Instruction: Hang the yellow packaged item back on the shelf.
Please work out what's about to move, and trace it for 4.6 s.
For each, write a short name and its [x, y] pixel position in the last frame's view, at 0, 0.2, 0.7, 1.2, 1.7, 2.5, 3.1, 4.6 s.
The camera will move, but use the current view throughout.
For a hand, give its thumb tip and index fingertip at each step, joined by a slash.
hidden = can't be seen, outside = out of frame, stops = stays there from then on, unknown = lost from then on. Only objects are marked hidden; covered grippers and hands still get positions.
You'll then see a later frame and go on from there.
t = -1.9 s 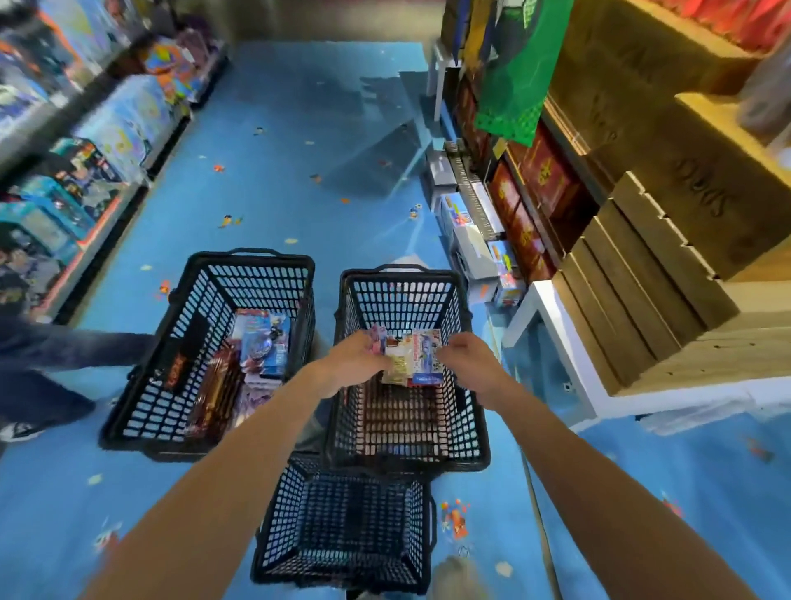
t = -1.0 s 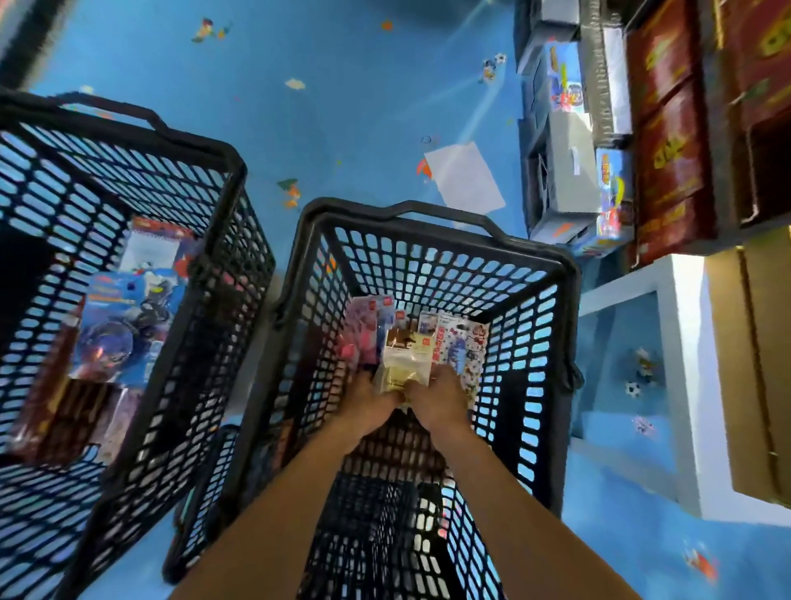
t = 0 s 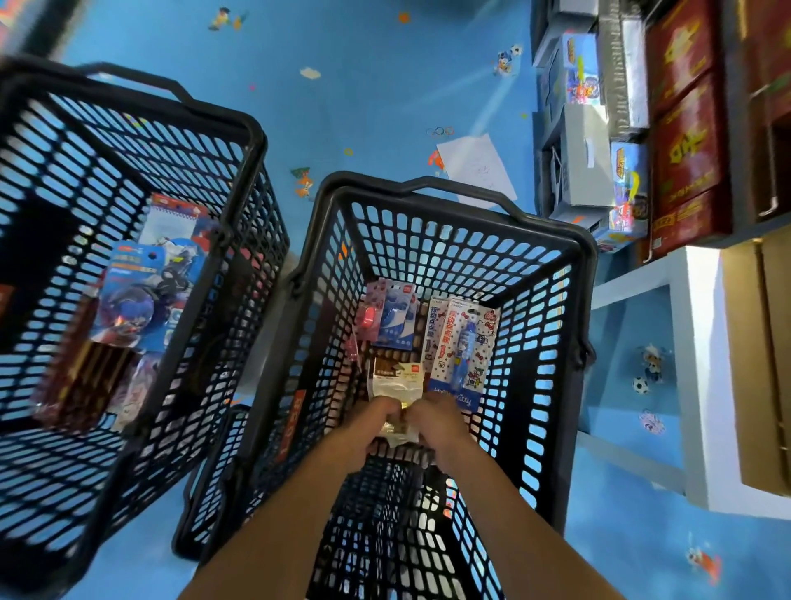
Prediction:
bunch of yellow eraser packs: [395, 393] [394, 400] [391, 406] [380, 407] [378, 404] [376, 428] outside hidden
yellow eraser pack: hidden hidden hidden [416, 405] [417, 396] [431, 420] outside hidden
left hand: [403, 421]/[410, 412] [397, 433]/[405, 414] [407, 423]/[399, 406] [398, 430]/[392, 407] [399, 431]/[395, 406] [406, 441]/[393, 415] outside/[265, 569] unknown
right hand: [405, 417]/[397, 412] [404, 429]/[399, 423] [402, 436]/[389, 421] [415, 424]/[422, 419] [408, 423]/[417, 424] [414, 441]/[414, 429] outside unknown

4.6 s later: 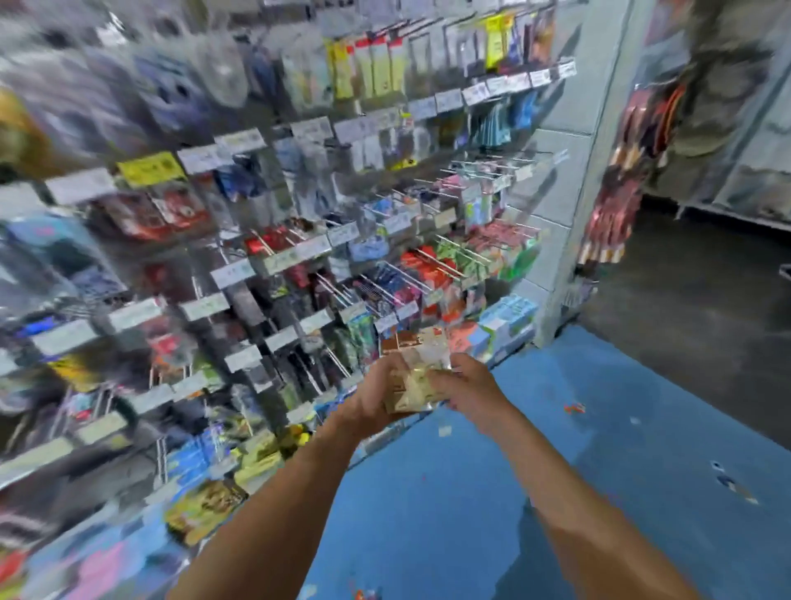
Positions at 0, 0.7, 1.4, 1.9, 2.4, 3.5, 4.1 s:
bunch of yellow eraser packs: [403, 374] [366, 261] [353, 250] [347, 254] [349, 264] [342, 286] [333, 283]
yellow eraser pack: [433, 361] [395, 247] [383, 260] [353, 268] [343, 254] [336, 244] [343, 254]
left hand: [417, 380]/[428, 375] [381, 261]/[385, 275] [358, 253]/[353, 254] [343, 257]/[349, 263] [349, 272]/[353, 253] [349, 285]/[344, 286] [337, 272]/[335, 275]
right hand: [425, 374]/[429, 372] [385, 234]/[388, 235] [382, 257]/[381, 260] [353, 261]/[354, 267] [350, 248]/[345, 254] [342, 253]/[344, 254] [340, 286]/[338, 273]

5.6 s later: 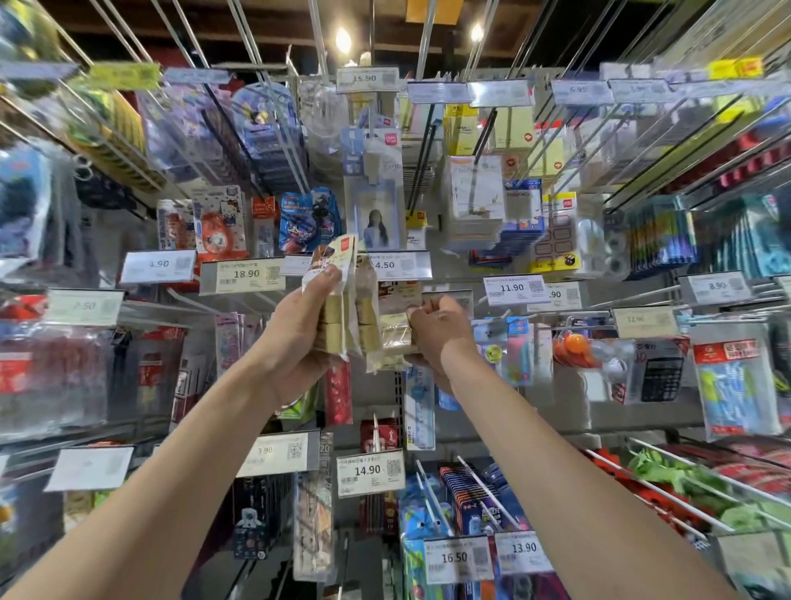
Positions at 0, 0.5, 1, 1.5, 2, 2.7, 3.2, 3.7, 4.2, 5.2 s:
bunch of yellow eraser packs: [342, 301] [342, 292] [342, 310] [342, 366] [350, 358] [364, 351] [351, 342] [350, 303] [354, 310] [369, 314]
yellow eraser pack: hidden hidden hidden hidden hidden hidden [418, 345] [394, 325] [396, 324] hidden
left hand: [344, 269]/[373, 293] [339, 265]/[376, 289] [337, 286]/[370, 303] [345, 341]/[357, 366] [336, 333]/[357, 360] [328, 311]/[381, 346] [332, 321]/[361, 335] [339, 278]/[365, 283] [339, 288]/[369, 296] [356, 292]/[365, 306]
right hand: [413, 309]/[419, 311] [410, 306]/[415, 308] [416, 313]/[414, 328] [395, 349]/[408, 356] [341, 366]/[365, 373] [389, 354]/[390, 374] [430, 337]/[432, 346] [409, 307]/[410, 322] [406, 313]/[410, 323] [420, 295]/[406, 350]

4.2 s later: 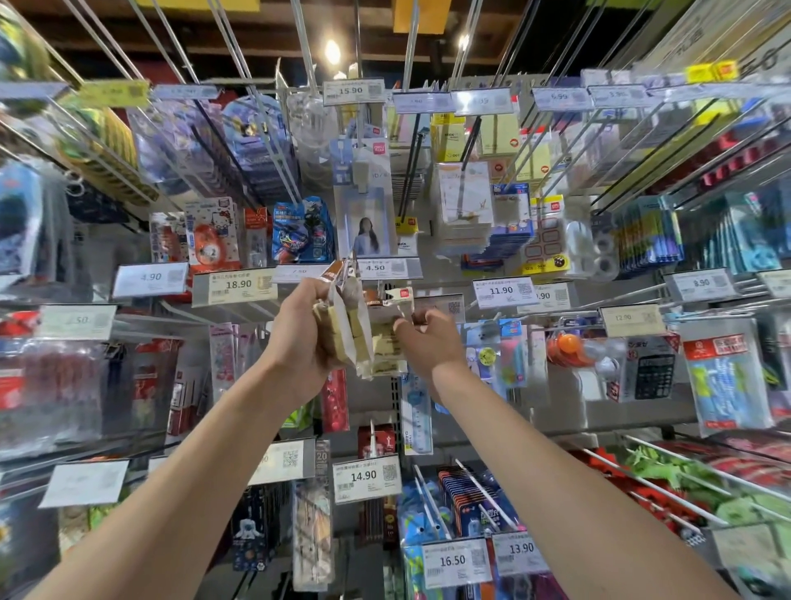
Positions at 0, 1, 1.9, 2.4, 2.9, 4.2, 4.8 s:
bunch of yellow eraser packs: [345, 317] [360, 320] [351, 325] [354, 313] [358, 320] [411, 336] [386, 334]
yellow eraser pack: hidden hidden [413, 349] [389, 326] [392, 323] [373, 346] hidden
left hand: [330, 295]/[360, 302] [348, 299]/[356, 312] [340, 310]/[348, 308] [348, 306]/[355, 300] [342, 322]/[359, 306] [360, 296]/[352, 245] [358, 294]/[353, 254]
right hand: [398, 318]/[402, 328] [410, 300]/[398, 355] [429, 353]/[433, 356] [400, 326]/[412, 331] [385, 339]/[401, 348] [423, 339]/[414, 343] [391, 326]/[384, 326]

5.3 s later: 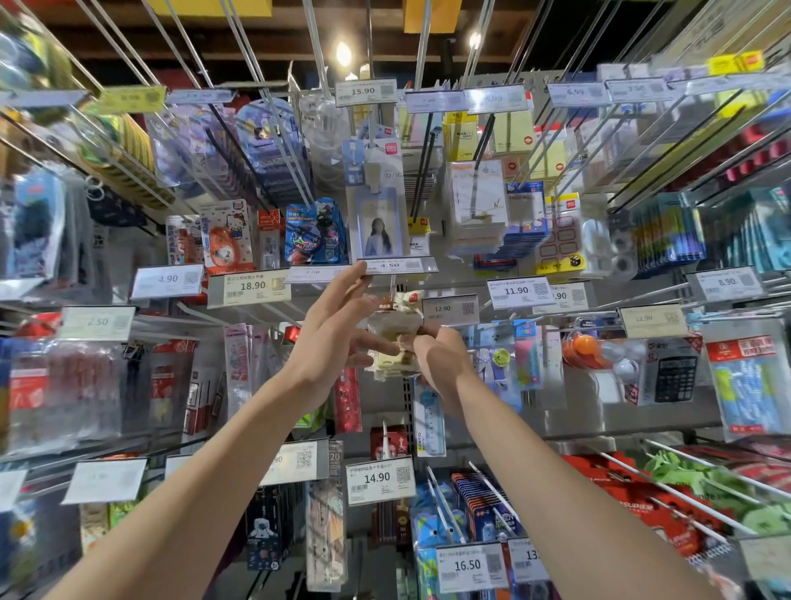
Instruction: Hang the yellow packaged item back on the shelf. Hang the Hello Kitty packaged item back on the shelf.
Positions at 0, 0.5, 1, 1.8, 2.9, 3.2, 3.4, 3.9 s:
left hand: [374, 300]/[368, 256] [384, 342]/[384, 308] [354, 408]/[359, 393] [155, 272]/[172, 287] unknown
right hand: [406, 341]/[400, 346] [406, 360]/[428, 380] [384, 413]/[397, 410] [221, 265]/[255, 278] unknown

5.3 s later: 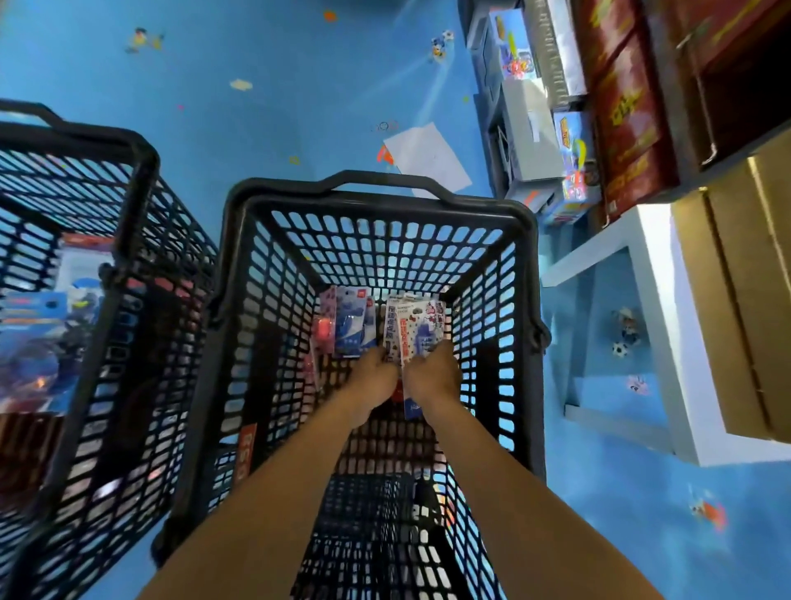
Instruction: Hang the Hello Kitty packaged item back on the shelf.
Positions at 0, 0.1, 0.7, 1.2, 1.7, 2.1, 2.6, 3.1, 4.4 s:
Hello Kitty stationery packs: [415, 340] [413, 345] [401, 350] [400, 362] [379, 400] [269, 525] outside hidden hidden
left hand: [399, 372]/[408, 355] [397, 367]/[403, 359] [380, 353]/[396, 362] [391, 357]/[398, 362] [381, 403]/[396, 402] [256, 535]/[294, 484] outside unknown
right hand: [415, 360]/[426, 352] [410, 355]/[423, 356] [386, 352]/[407, 361] [394, 357]/[409, 366] [381, 393]/[396, 400] [247, 555]/[326, 489] outside unknown

